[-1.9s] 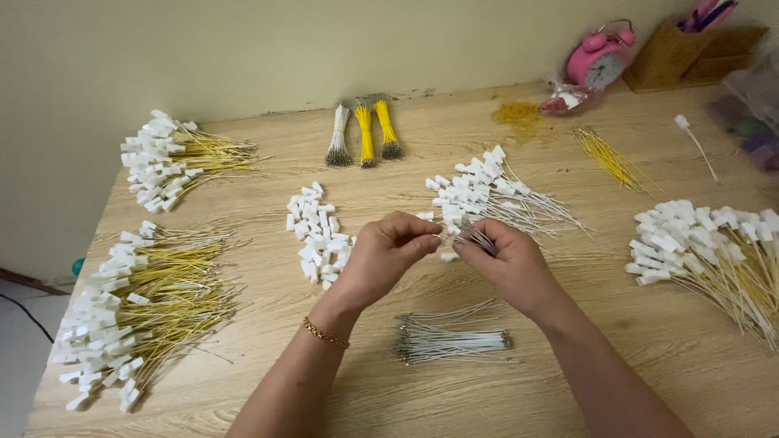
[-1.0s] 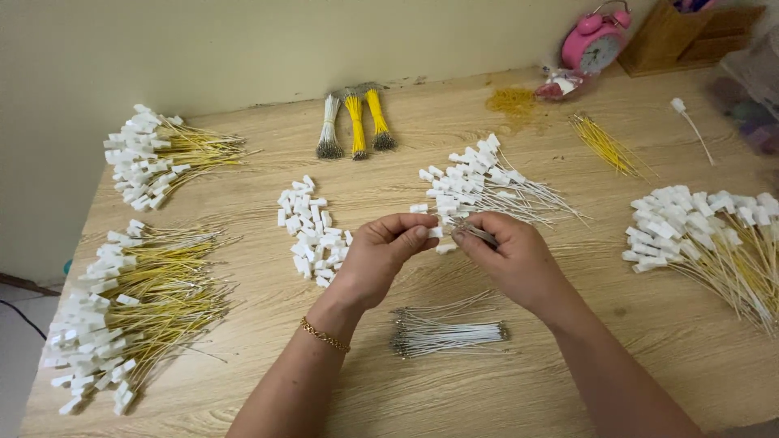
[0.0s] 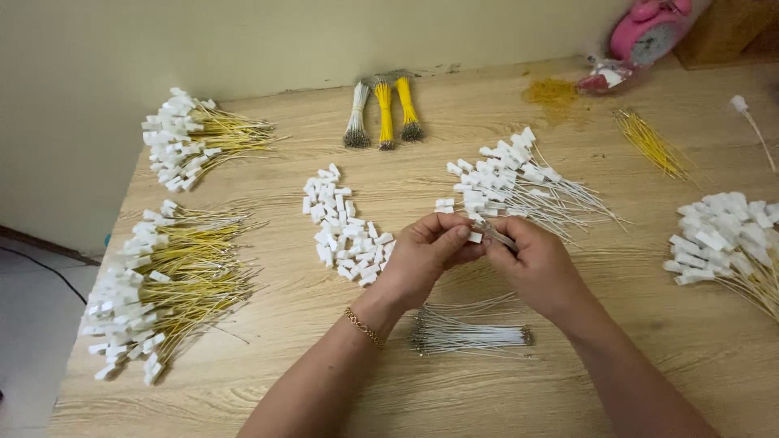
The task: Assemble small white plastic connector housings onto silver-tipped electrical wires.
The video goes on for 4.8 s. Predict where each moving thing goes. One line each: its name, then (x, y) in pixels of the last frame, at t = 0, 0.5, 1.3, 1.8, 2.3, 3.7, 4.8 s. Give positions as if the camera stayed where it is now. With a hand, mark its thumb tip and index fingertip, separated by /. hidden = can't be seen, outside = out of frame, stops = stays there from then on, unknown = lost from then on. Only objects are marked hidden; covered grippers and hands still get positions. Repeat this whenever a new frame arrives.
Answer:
bunch of silver-tipped white wires: (498, 236) (506, 214) (513, 226) (511, 228) (503, 229) (494, 231) (511, 231)
left hand: (462, 230)/(464, 224) (392, 237)/(384, 230) (471, 226)/(470, 207) (451, 210)/(456, 199) (452, 215)/(457, 207) (465, 235)/(459, 214) (478, 233)/(479, 222)
right hand: (488, 248)/(482, 242) (509, 222)/(507, 234) (497, 239)/(495, 233) (489, 237)/(493, 235) (494, 235)/(494, 228) stops

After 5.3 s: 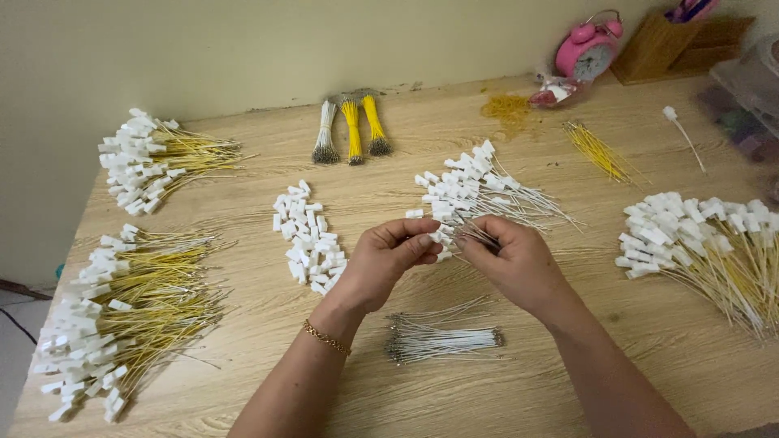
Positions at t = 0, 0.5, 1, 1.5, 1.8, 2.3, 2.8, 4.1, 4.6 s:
bunch of silver-tipped white wires: (476, 235) (474, 240) (476, 240) (480, 238) (468, 243) (469, 241) (461, 228) (475, 230) (471, 235)
left hand: (427, 239)/(434, 226) (427, 243)/(429, 224) (424, 229)/(434, 226) (420, 225)/(428, 227) (427, 230)/(432, 234) (433, 233)/(433, 237) (369, 233)/(369, 219) (437, 234)/(441, 229) (445, 236)/(444, 230)

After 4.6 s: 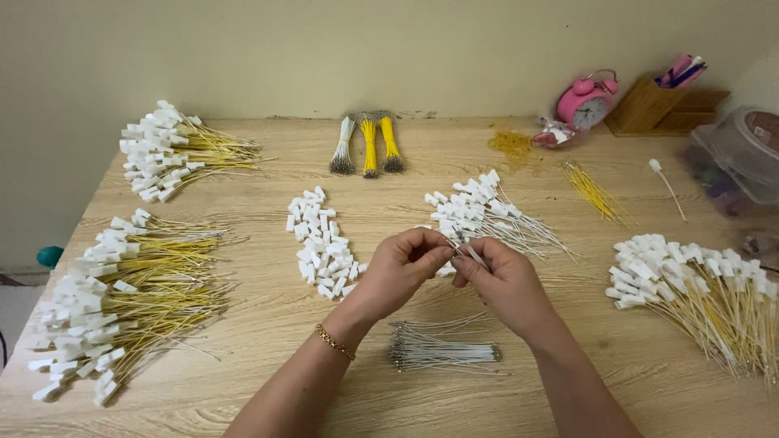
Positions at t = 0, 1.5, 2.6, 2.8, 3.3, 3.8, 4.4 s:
white plastic connector housing: (452, 251) (438, 242) (432, 243) hidden hidden hidden hidden
white plastic connector housing: hidden hidden (377, 300) (377, 300) (399, 275) (436, 257) (428, 253)
left hand: (448, 253)/(447, 248) (438, 246)/(439, 231) (432, 264)/(428, 227) (371, 271)/(380, 248) (394, 278)/(399, 272) (430, 264)/(436, 261) (420, 249)/(426, 244)
right hand: (458, 258)/(454, 254) (462, 258)/(462, 255) (452, 254)/(453, 262) (470, 255)/(472, 264) (464, 257)/(459, 257) stops

